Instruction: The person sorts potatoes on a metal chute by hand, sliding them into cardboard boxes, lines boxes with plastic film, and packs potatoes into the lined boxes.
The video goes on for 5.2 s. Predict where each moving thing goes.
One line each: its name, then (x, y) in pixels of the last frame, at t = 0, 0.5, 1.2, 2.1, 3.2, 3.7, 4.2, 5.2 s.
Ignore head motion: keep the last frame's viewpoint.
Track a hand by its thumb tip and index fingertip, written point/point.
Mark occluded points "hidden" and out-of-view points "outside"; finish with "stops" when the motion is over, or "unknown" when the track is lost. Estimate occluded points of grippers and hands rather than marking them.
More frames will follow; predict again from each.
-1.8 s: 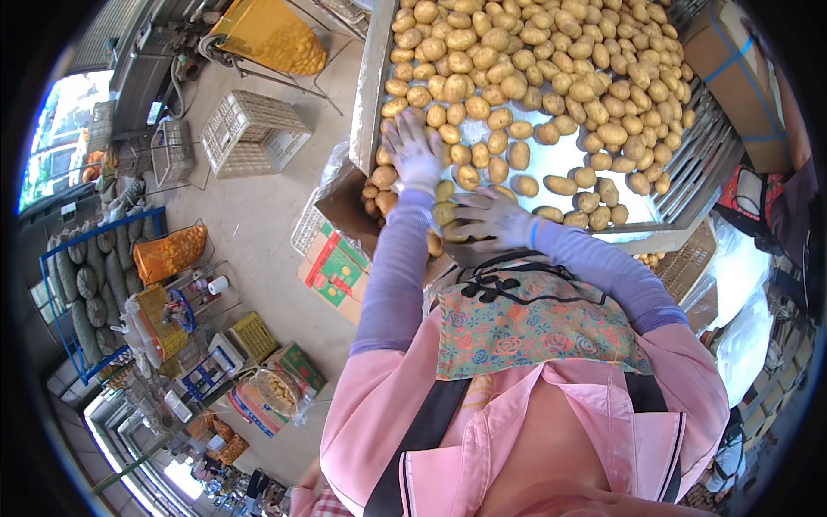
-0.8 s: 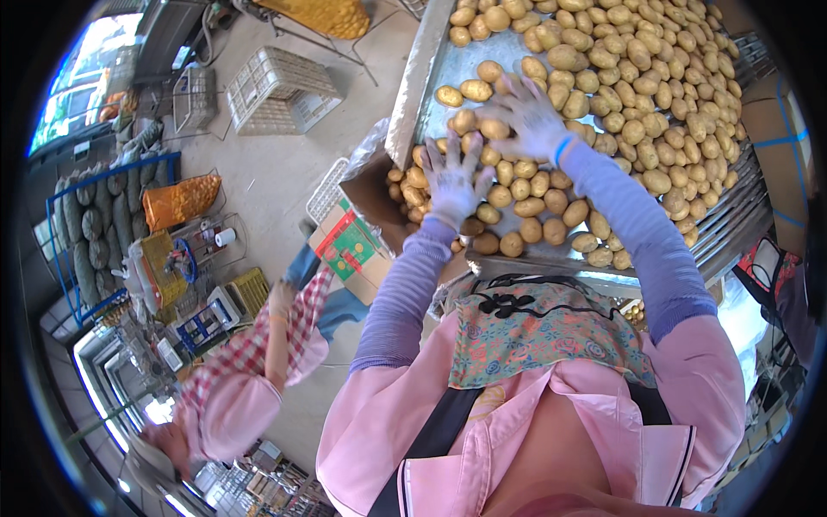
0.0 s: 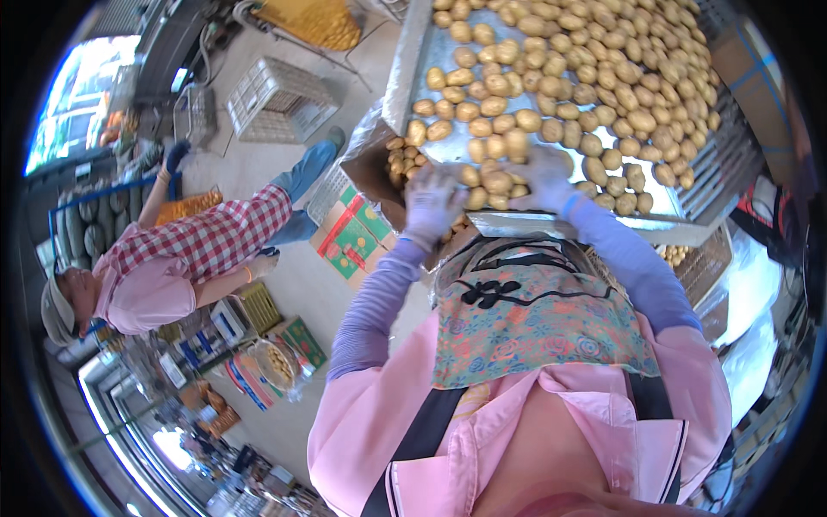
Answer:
pile of yellow potatoes: (569, 90) (580, 85) (572, 93) (583, 94) (586, 80) (571, 80) (572, 81) (571, 88)
left hand: (464, 194)/(457, 171) (532, 178)/(531, 141) (505, 162)/(502, 128) (494, 176)/(487, 139) (521, 172)/(514, 135) (581, 178)/(583, 143) (488, 124)/(465, 97) (515, 196)/(518, 163)
right hand: (515, 205)/(501, 166) (590, 124)/(590, 100) (575, 186)/(568, 148) (605, 168)/(613, 138) (571, 214)/(561, 201) (631, 131)/(647, 106) (491, 187)/(485, 156) (586, 143)/(583, 120)

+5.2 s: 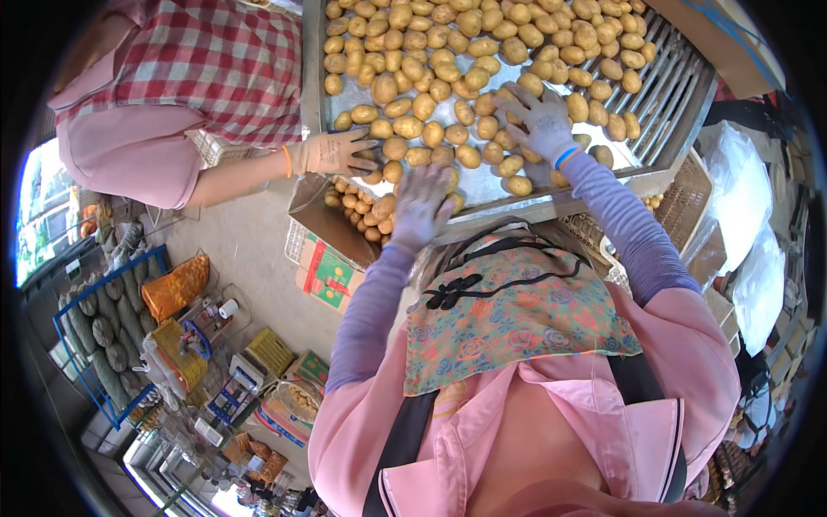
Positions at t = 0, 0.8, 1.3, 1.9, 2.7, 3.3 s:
pile of yellow potatoes: (478, 71) (481, 84) (485, 85) (491, 69) (502, 86) (492, 68)
left hand: (451, 198)/(445, 165) (456, 128)/(438, 100) (379, 208)/(368, 181) (461, 193)/(458, 165) (437, 177)/(429, 144) (455, 194)/(445, 172)
right hand: (511, 122)/(499, 100) (572, 145)/(571, 117) (493, 188)/(469, 144) (532, 173)/(504, 142) (529, 80)/(522, 58) (533, 179)/(514, 130)

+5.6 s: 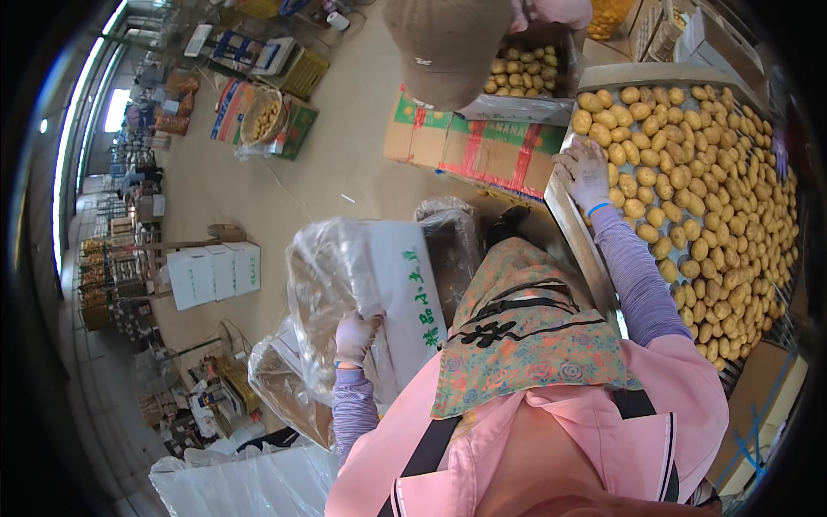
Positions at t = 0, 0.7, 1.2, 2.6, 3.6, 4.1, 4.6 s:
white cardboard box lined with plastic film: (368, 300) (450, 130) (502, 109) (552, 100) stops
pile of yellow potatoes: (698, 200) (698, 200) (698, 200) (656, 213) (681, 200) (661, 203) (651, 198)
left hand: (377, 314)/(372, 318) (487, 148)/(465, 141) (551, 143)/(546, 148) (589, 196)/(614, 196) (607, 208)/(635, 198) (654, 226)/(677, 210) (558, 153)/(586, 143)
right hand: (558, 164)/(557, 156) (557, 168)/(558, 162) (547, 169)/(548, 164) (667, 308)/(683, 303) (593, 240)/(606, 223) (703, 292)/(719, 306) (615, 239)/(644, 223)

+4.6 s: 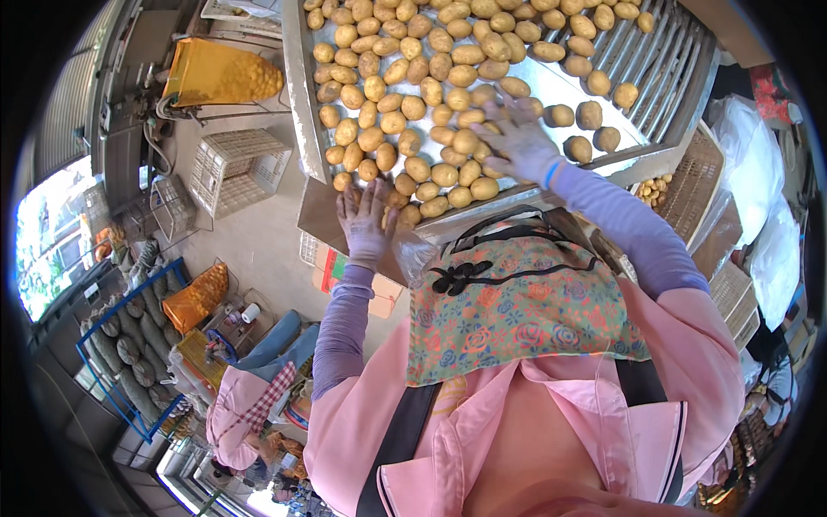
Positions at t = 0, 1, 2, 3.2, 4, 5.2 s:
pile of yellow potatoes: (446, 84) (458, 84) (467, 74) (465, 74) outside (440, 89)
left hand: (394, 207)/(383, 177) (447, 159)/(437, 122) (414, 68)/(373, 56) (468, 139)/(458, 113) (491, 150)/(472, 114) (429, 55)/(409, 29)
right hand: (487, 159)/(472, 121) (513, 144)/(500, 103) (545, 24)/outside (588, 121)/(604, 76) (556, 60)/(558, 41) (480, 52)/(465, 22)

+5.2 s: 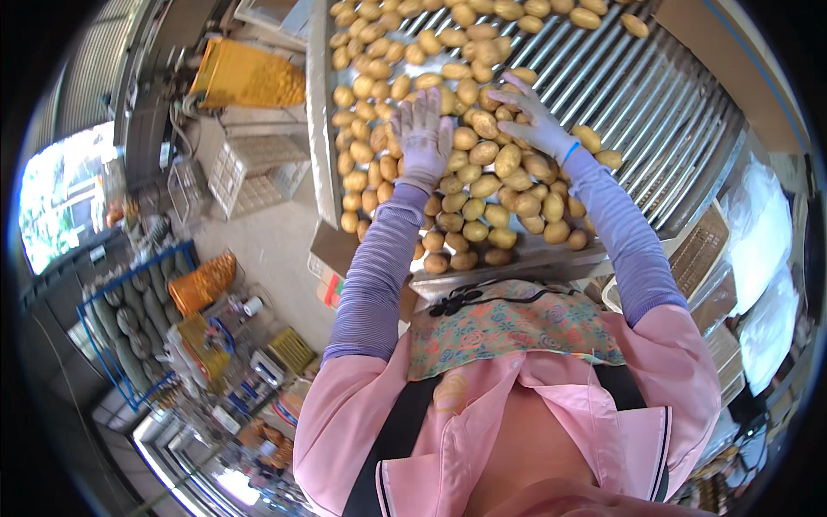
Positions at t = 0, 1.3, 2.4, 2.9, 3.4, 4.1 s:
pile of yellow potatoes: (459, 142) (444, 163) (439, 122) (482, 113) (468, 90) (461, 117)
left hand: (449, 118)/(433, 88) (461, 249)/(451, 219) (487, 187)/(477, 159) (520, 205)/(521, 178) (416, 193)/(403, 163) (399, 197)/(382, 168)
right hand: (499, 124)/(489, 90) (489, 273)/(474, 261) (476, 238)/(478, 208) (549, 251)/(548, 222) (652, 299)/(675, 297) (450, 266)/(431, 243)

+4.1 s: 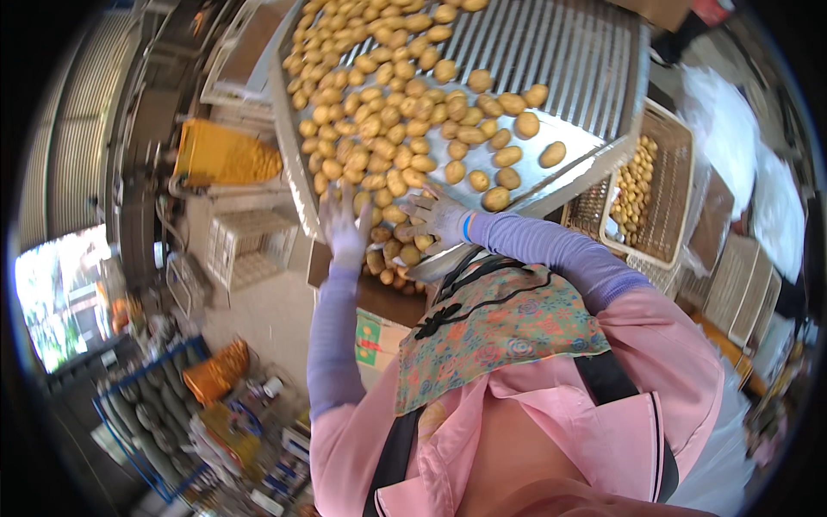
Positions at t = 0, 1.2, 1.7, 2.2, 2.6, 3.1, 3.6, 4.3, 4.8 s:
pile of yellow potatoes: (394, 116) (384, 162) (372, 165) (381, 171) (357, 155) (374, 63) (381, 48) (396, 116) (391, 153)
left hand: (366, 205)/(344, 183) (431, 196)/(418, 172) (367, 211)/(344, 193) (402, 265)/(389, 240) (359, 192)/(331, 179) (389, 128)/(386, 119) outside (395, 70)/(382, 46) (411, 245)/(397, 219)
right hand: (432, 252)/(407, 236) (448, 116)/(430, 87) (441, 211)/(416, 176) (501, 200)/(478, 151) (428, 231)/(406, 203) (481, 109)/(469, 90) outside (416, 56)/(405, 50) (487, 200)/(462, 188)

